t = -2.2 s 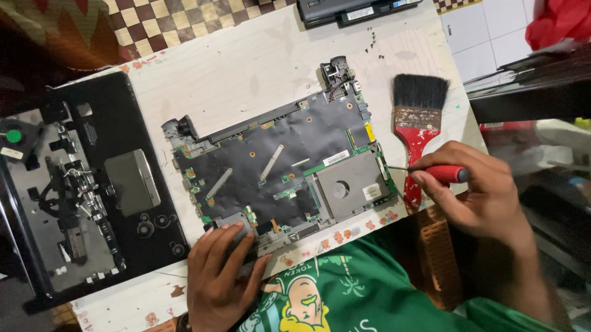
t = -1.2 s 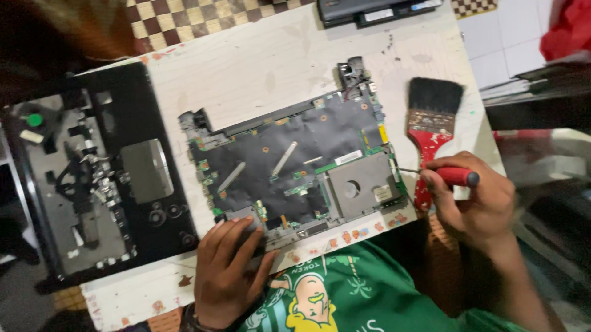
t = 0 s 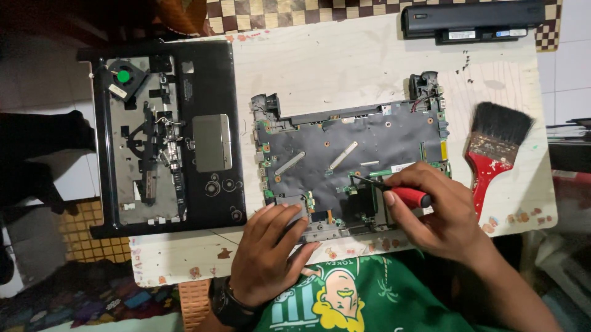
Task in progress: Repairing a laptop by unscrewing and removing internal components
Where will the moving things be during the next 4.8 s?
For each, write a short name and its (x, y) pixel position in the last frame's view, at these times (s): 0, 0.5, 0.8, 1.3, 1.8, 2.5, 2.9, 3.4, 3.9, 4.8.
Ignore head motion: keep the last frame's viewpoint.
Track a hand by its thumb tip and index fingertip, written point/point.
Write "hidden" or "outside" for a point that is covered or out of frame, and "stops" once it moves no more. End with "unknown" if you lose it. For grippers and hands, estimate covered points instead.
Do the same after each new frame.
red-handled screwdriver: (399, 193) (388, 190) (380, 186) (377, 193) (385, 202) (361, 231) (473, 185) (430, 162) (423, 169) (420, 177)
left hand: (317, 243)/(307, 223) (317, 244)/(307, 223) (317, 243)/(306, 222) (318, 243)/(306, 222) (318, 244)/(306, 221) (306, 244)/(292, 228) (315, 250)/(296, 234) (312, 246)/(296, 242) (311, 250)/(295, 246) (307, 246)/(301, 243)
right hand: (388, 196)/(390, 185) (372, 196)/(375, 185) (364, 196)/(368, 184) (360, 199)/(365, 191) (369, 211)/(369, 193) (349, 242)/(346, 220) (456, 194)/(460, 170) (421, 196)/(415, 176) (419, 202)/(410, 181) (415, 209)/(407, 187)

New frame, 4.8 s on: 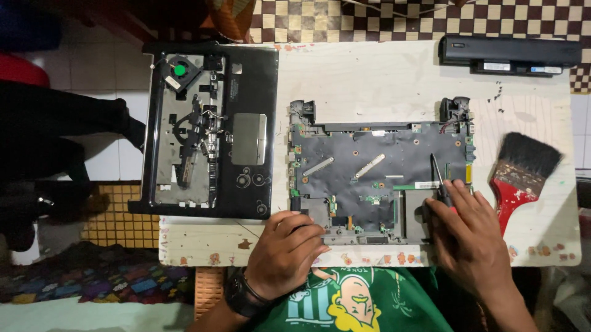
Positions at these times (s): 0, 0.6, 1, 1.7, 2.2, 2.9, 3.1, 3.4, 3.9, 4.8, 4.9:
red-handled screwdriver: (444, 195) (445, 200) (443, 197) (445, 196) (443, 196) (444, 196) (445, 195) (462, 211) (402, 271) (381, 255) (380, 255)
right hand: (436, 226)/(430, 202) (434, 226)/(428, 208) (434, 230)/(429, 206) (431, 225)/(428, 201) (432, 226)/(426, 201) (433, 225)/(427, 201) (432, 224)/(427, 201) (458, 244)/(453, 218) (389, 276)/(395, 266) (396, 275)/(375, 246) (399, 279)/(380, 250)

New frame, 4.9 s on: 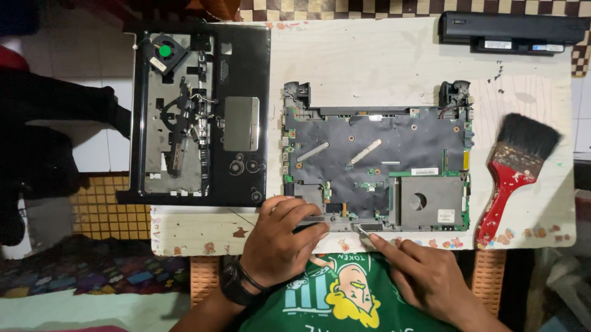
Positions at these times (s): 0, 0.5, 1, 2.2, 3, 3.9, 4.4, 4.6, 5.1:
red-handled screwdriver: (377, 243) (379, 243) (382, 241) (383, 244) (381, 243) (516, 225) outside (575, 101) (537, 96)
right hand: (395, 265)/(377, 237) (390, 261)/(375, 238) (386, 256)/(372, 234) (392, 249)/(369, 240) (388, 246)/(364, 232) (513, 229)/(503, 207) outside/(561, 120) (543, 91)/(515, 96) (514, 88)/(506, 99)

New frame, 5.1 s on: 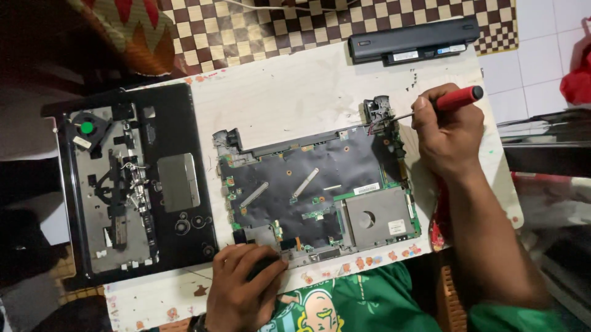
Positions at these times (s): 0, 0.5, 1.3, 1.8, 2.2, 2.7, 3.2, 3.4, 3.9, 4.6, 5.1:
red-handled screwdriver: (443, 102) (434, 105) (422, 116) (398, 131) (403, 132) (407, 135) (412, 131) (410, 136) (416, 131) (421, 129) (423, 132)
right hand: (422, 99)/(419, 109) (413, 101)/(413, 104) (409, 115)/(402, 102) (404, 147)/(389, 118) (399, 133)/(390, 113) (401, 133)/(392, 115) (406, 131)/(396, 114) (403, 136)/(394, 118) (407, 130)/(398, 114) (416, 131)/(398, 115) (415, 128)/(397, 114)

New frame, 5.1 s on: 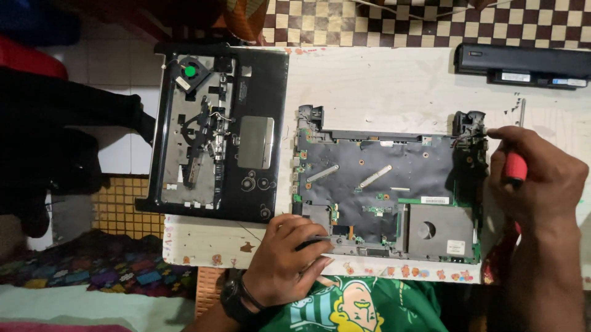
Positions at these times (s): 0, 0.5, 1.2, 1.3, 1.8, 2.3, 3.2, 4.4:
red-handled screwdriver: (516, 159) (509, 155) (505, 153) (506, 153) (506, 153) (506, 152) stops
left hand: (331, 259)/(330, 248) (221, 179)/(224, 167) (214, 157)/(208, 135) (214, 157)/(209, 137) (214, 160)/(204, 137) (212, 159)/(202, 142) (275, 208)/(279, 187) (323, 237)/(349, 219)

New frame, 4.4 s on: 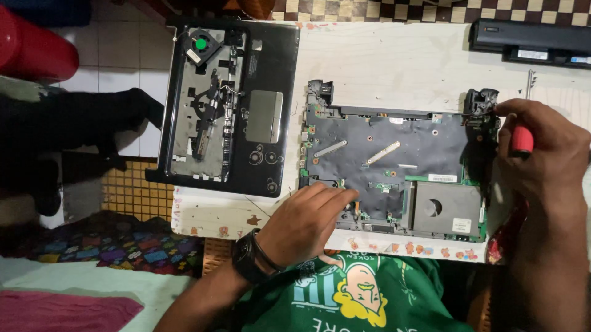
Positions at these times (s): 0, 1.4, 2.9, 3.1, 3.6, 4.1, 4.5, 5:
left hand: (329, 212)/(357, 194) (339, 204)/(335, 207) (341, 213)/(337, 202) stops

